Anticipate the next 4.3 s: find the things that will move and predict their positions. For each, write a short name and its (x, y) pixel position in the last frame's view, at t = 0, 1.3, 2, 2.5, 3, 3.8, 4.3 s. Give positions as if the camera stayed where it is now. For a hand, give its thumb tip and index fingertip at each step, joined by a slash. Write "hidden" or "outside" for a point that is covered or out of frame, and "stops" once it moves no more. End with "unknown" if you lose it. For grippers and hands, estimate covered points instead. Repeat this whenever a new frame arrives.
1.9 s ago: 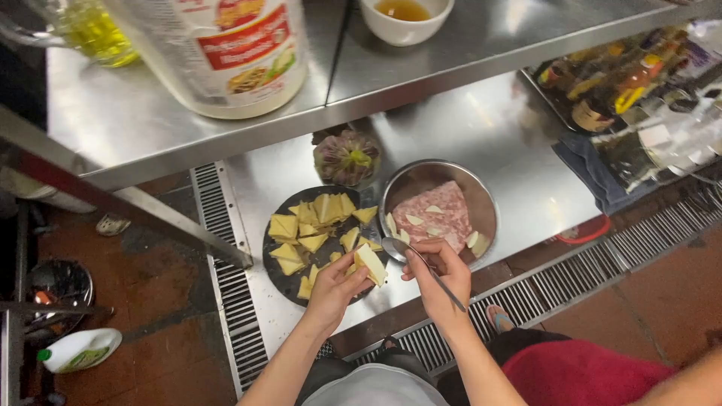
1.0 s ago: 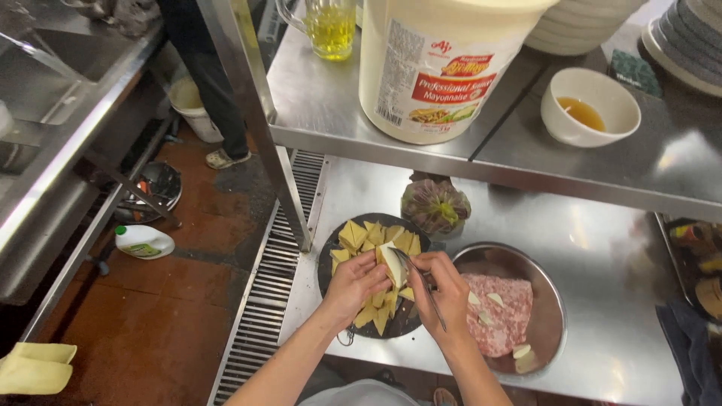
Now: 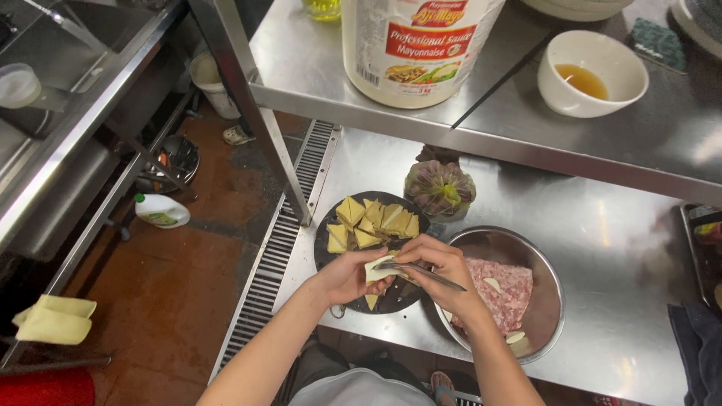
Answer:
metal spoon: (417, 271) (427, 262) (433, 260) (448, 262) (494, 287) (575, 325) (541, 289)
triangular fried tofu piece: (379, 268) (400, 249) (406, 242) (415, 235) (419, 246) (399, 259) (333, 273)
left hand: (387, 246)/(392, 264) (389, 246)/(397, 232) (397, 239)/(403, 221) (408, 236)/(406, 219) (409, 246)/(416, 236) (387, 257)/(398, 256) (335, 275)/(331, 272)
right hand: (399, 264)/(395, 259) (426, 247)/(426, 245) (426, 244)/(427, 245) (434, 245)/(433, 248) (478, 268)/(480, 270) (579, 313)/(581, 314) (538, 275)/(543, 281)

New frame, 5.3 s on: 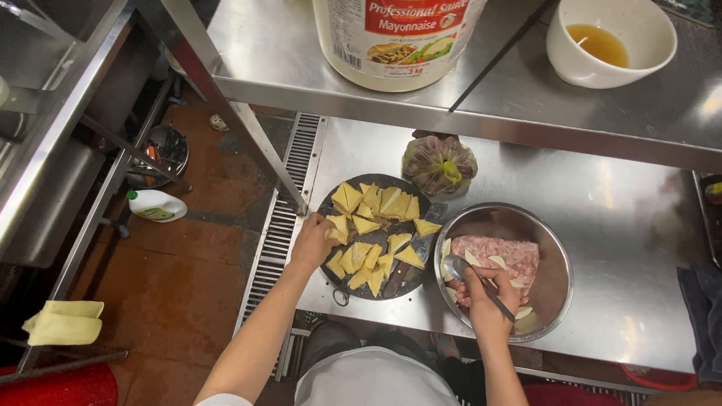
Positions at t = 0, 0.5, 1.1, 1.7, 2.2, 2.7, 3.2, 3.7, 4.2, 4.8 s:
metal spoon: (476, 284) (449, 271) (449, 269) (438, 270) (441, 267) (439, 268) (431, 282) (436, 271) (439, 273) (441, 268)
triangular fried tofu piece: (335, 231) (410, 241) (413, 239) (405, 236) (412, 238) (403, 241) (390, 263) (393, 254) (400, 256) (408, 244)
left hand: (336, 241)/(334, 228) (398, 237)/(407, 224) (404, 236)/(412, 220) (396, 233)/(405, 218) (405, 234)/(414, 225) (398, 240)/(404, 228) (399, 244)/(402, 259) (385, 246)/(397, 232) (392, 248)/(402, 234) (400, 239)/(407, 218)
right hand: (470, 271)/(472, 275) (446, 249)/(447, 248) (450, 249)/(449, 248) (434, 249)/(431, 250) (436, 248)/(436, 252) (423, 248)/(424, 251) (409, 272)/(407, 268) (433, 251)/(434, 252) stops

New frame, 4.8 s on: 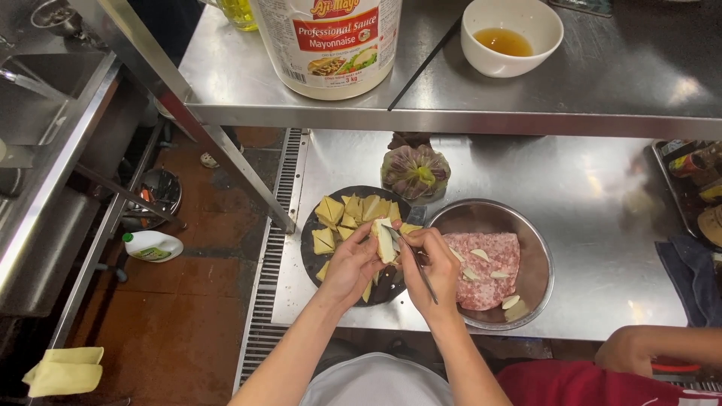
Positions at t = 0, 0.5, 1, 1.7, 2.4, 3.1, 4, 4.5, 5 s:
metal spoon: (413, 256) (422, 256) (426, 254) (449, 259) (515, 256) (483, 256) (452, 272) (493, 320) (433, 249)
triangular fried tofu piece: (385, 240) (391, 237) (390, 236) (399, 236) (336, 263) hidden hidden hidden hidden
left hand: (376, 237)/(382, 218) (383, 233)/(387, 212) (385, 241)/(381, 221) (390, 240)/(385, 228) (329, 265)/(326, 264) (365, 252)/(361, 246) unknown
right hand: (405, 240)/(406, 242) (409, 240)/(409, 242) (410, 241)/(411, 246) (423, 242)/(424, 244) (522, 244)/(522, 246) (483, 243)/(484, 246) (461, 272)/(462, 276) (492, 311)/(491, 313) (420, 233)/(423, 238)

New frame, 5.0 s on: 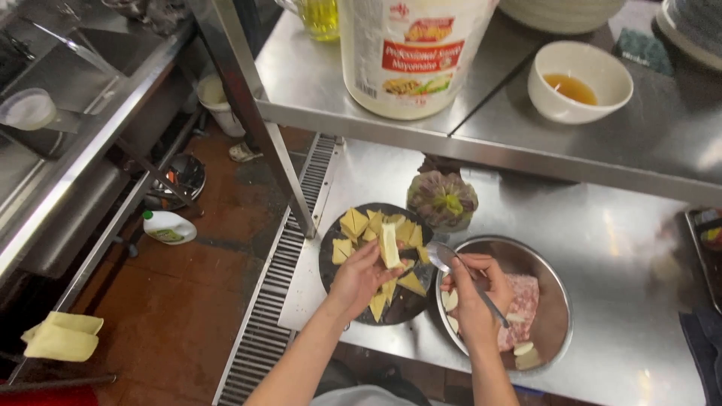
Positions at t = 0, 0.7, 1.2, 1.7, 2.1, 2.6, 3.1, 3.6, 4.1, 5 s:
metal spoon: (467, 279) (463, 311) (462, 319) (408, 249) (407, 249) (411, 261) (423, 258) (449, 266) (447, 271) (471, 279)
triangular fried tofu piece: (340, 254) (340, 254) (342, 247) (364, 240) (376, 240) (379, 239) (384, 251) (394, 255) (415, 258) (437, 256)
left hand: (379, 247)/(395, 235) (392, 252)/(393, 248) (351, 256)/(336, 252) (359, 245)/(356, 232) (373, 243)/(369, 228) (376, 243)/(374, 221) (369, 230)/(382, 245) (388, 255)/(400, 244) (406, 259)/(415, 246) (429, 255)/(435, 237)
right hand: (456, 261)/(459, 266) (457, 298)/(461, 302) (455, 305)/(457, 309) (395, 234)/(398, 236) (399, 237)/(397, 239) (398, 244)/(400, 251) (403, 249)/(400, 249) (435, 247)/(440, 251) (439, 255)/(442, 262) (464, 258)/(463, 266)

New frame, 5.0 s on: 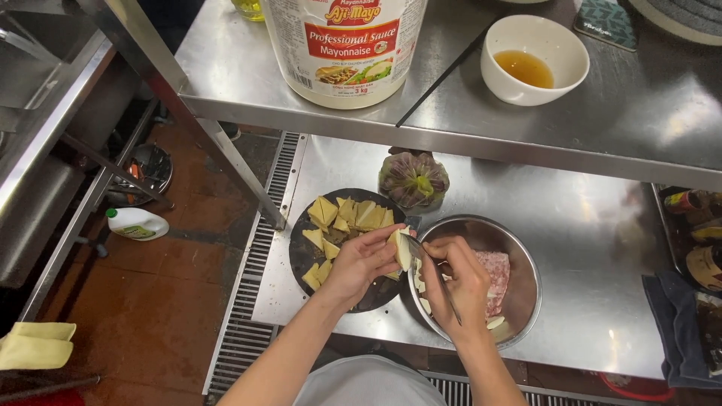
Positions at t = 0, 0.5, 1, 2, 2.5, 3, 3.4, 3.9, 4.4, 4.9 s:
metal spoon: (434, 273) (442, 288) (456, 300) (513, 301) (494, 291) (482, 296) (392, 264) (377, 266) stops
triangular fried tofu piece: (402, 249) (401, 255) (424, 273) (374, 275) hidden hidden hidden hidden hidden hidden
triangular fried tofu piece: hidden hidden hidden (312, 236) (312, 236) (312, 245) (341, 245) (345, 252) (344, 251) (343, 244)
left hand: (395, 247)/(402, 226) (398, 259)/(400, 235) (424, 272)/(418, 262) (375, 274)/(367, 267) (355, 245)/(353, 245) (311, 252)/(307, 242) (338, 243)/(347, 231) (341, 252)/(348, 236) (343, 252)/(347, 228) (346, 245)/(348, 218)
right hand: (427, 252)/(427, 260) (423, 260)/(426, 265) (447, 284)/(451, 293) (516, 296)/(520, 296) (495, 282)/(498, 286) (481, 284)/(485, 290) (382, 244)/(386, 243) (370, 246)/(371, 245) (365, 257)/(365, 261) (364, 252)/(368, 260)

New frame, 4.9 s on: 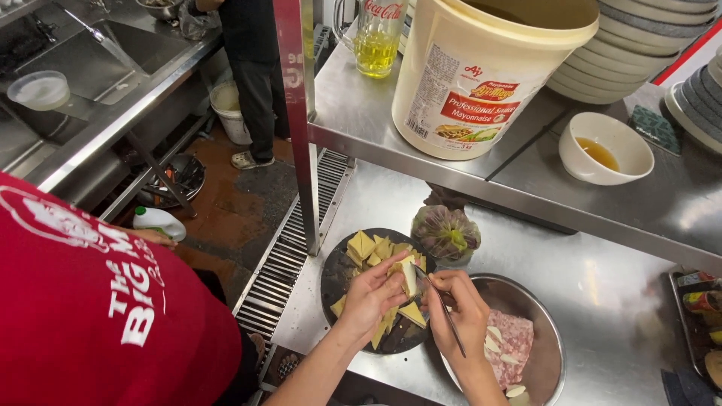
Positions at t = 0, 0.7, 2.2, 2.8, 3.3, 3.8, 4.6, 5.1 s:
metal spoon: (440, 304) (445, 303) (437, 330) (433, 331) (434, 329) (445, 325) (508, 352) (536, 386)
triangular fried tofu piece: (405, 275) (402, 284) (404, 309) (406, 303) (406, 299) (409, 300) (420, 311) (397, 307)
left hand: (404, 277)/(406, 253) (389, 285)/(395, 262) (397, 309)/(407, 293) (401, 302)/(412, 282) (403, 300)/(411, 278) (406, 301)/(401, 279) (415, 313)/(410, 298) (392, 309)/(388, 297)
right hand: (431, 286)/(432, 293) (420, 283)/(425, 293) (434, 318)/(439, 329) (431, 319)/(435, 334) (431, 319)/(435, 334) (433, 311)/(437, 318) (500, 338)/(507, 345) (539, 389)/(540, 390)

